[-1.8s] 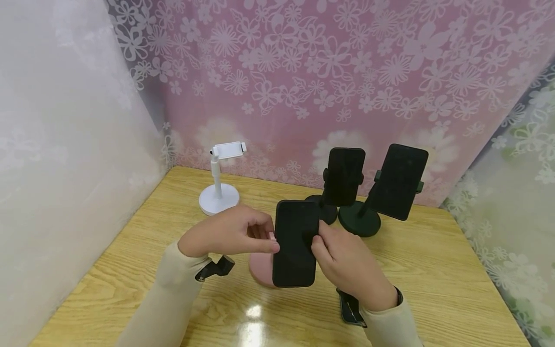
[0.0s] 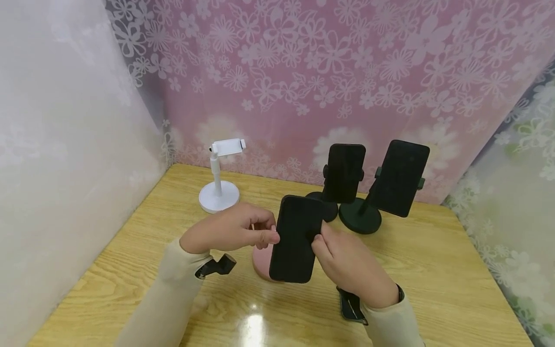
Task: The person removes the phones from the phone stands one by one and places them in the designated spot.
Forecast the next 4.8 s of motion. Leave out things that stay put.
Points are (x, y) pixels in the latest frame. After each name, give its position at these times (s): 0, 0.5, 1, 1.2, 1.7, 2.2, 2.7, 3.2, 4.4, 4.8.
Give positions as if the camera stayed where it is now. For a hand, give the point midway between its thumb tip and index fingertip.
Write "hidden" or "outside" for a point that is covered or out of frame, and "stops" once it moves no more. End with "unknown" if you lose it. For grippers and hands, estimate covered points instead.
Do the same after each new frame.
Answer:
left hand: (280, 241) (281, 247) (282, 244) (282, 246) (282, 244) (282, 243) (280, 236) (292, 239) (291, 242) (293, 244)
right hand: (319, 233) (319, 236) (319, 237) (318, 238) (317, 239) (319, 240) (317, 219) (310, 215) (287, 216) (287, 215)

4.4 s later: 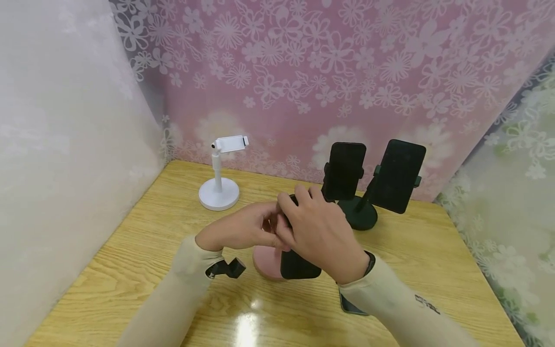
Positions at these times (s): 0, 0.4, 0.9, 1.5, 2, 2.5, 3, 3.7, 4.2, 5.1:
black smartphone: (303, 237) (303, 239) (304, 243) (304, 243) (309, 246) (312, 245) (312, 247) (315, 255) (319, 256) (371, 286)
pink phone stand: (277, 247) (277, 248) (277, 249) (277, 249) (280, 250) (280, 250) (281, 251) (282, 252) (284, 251) (290, 249)
left hand: (296, 237) (298, 239) (300, 235) (297, 237) (299, 240) (300, 238) (294, 241) (298, 240) (297, 231) (307, 238)
right hand: (293, 212) (293, 211) (293, 208) (293, 208) (295, 205) (296, 207) (291, 205) (298, 210) (298, 209) (360, 242)

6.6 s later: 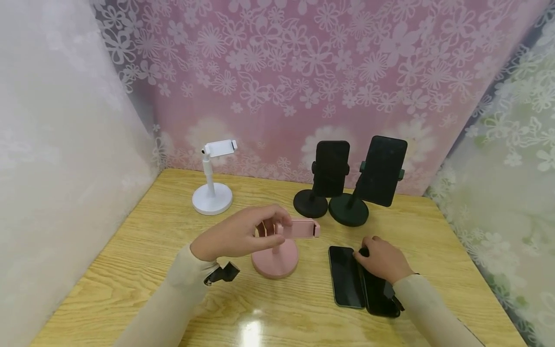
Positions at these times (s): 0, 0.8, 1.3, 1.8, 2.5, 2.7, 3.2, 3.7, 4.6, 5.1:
black smartphone: (378, 284) (370, 274) stops
pink phone stand: (277, 245) (275, 245) (274, 243) (275, 238) (276, 240) (276, 240) (275, 240) (277, 242) (261, 190) (256, 194)
left hand: (294, 232) (293, 232) (291, 232) (291, 232) (292, 228) (291, 226) (282, 232) (284, 232) (262, 184) (255, 173)
right hand: (363, 253) (343, 237) (311, 228) (311, 223) (310, 220) (311, 218) (314, 216) (318, 216) stops

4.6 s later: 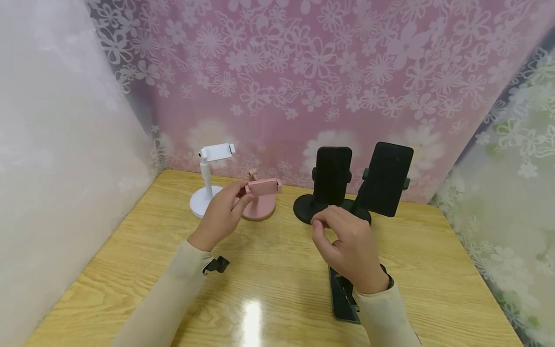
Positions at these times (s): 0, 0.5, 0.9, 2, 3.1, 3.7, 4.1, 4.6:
black smartphone: (331, 175) (331, 175) (331, 175) (317, 184) (310, 199) (290, 222) (285, 234) (284, 245)
black phone stand: (315, 200) (315, 200) (315, 200) (313, 207) (312, 229) (289, 252) (278, 261) (275, 262)
left hand: (260, 190) (253, 179) (253, 180) (268, 202) (273, 214) (276, 234) (266, 242) (277, 249)
right hand: (320, 224) (317, 223) (338, 198) (335, 188) (327, 200) (310, 220) (306, 232) (307, 248)

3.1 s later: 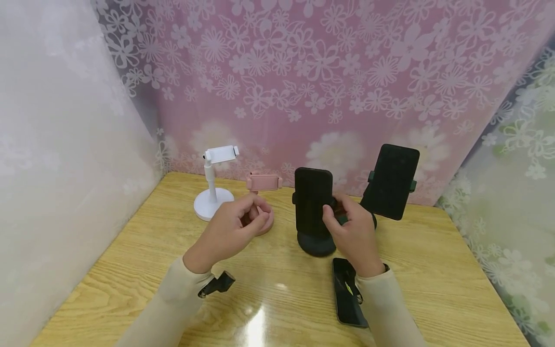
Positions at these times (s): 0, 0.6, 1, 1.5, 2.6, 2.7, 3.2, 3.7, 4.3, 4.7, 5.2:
black smartphone: (313, 200) (293, 223) (287, 235) (287, 246) (293, 248) (291, 248) stops
black phone stand: (316, 231) (291, 253) (281, 262) (278, 263) (278, 264) (277, 265) stops
left hand: (276, 215) (279, 235) (269, 243) (280, 250) (276, 245) (274, 246) (271, 251) (271, 252) (274, 255) (274, 249) (273, 246)
right hand: (330, 202) (313, 222) (309, 233) (311, 250) (322, 252) (320, 251) (312, 246) (322, 254) (324, 257) (329, 254) (319, 248)

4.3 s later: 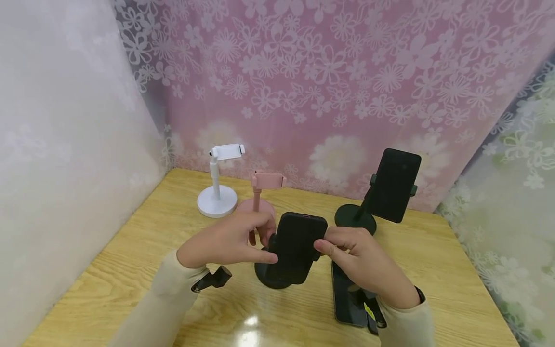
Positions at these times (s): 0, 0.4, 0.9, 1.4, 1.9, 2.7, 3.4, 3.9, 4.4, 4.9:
left hand: (278, 250) (279, 244) (278, 242) (276, 244) (278, 244) (285, 239) (296, 240) (294, 244) (288, 246) (288, 246)
right hand: (328, 254) (332, 251) (323, 246) (300, 212) (272, 221) (282, 219) (285, 216) (291, 217) (287, 218) (290, 222)

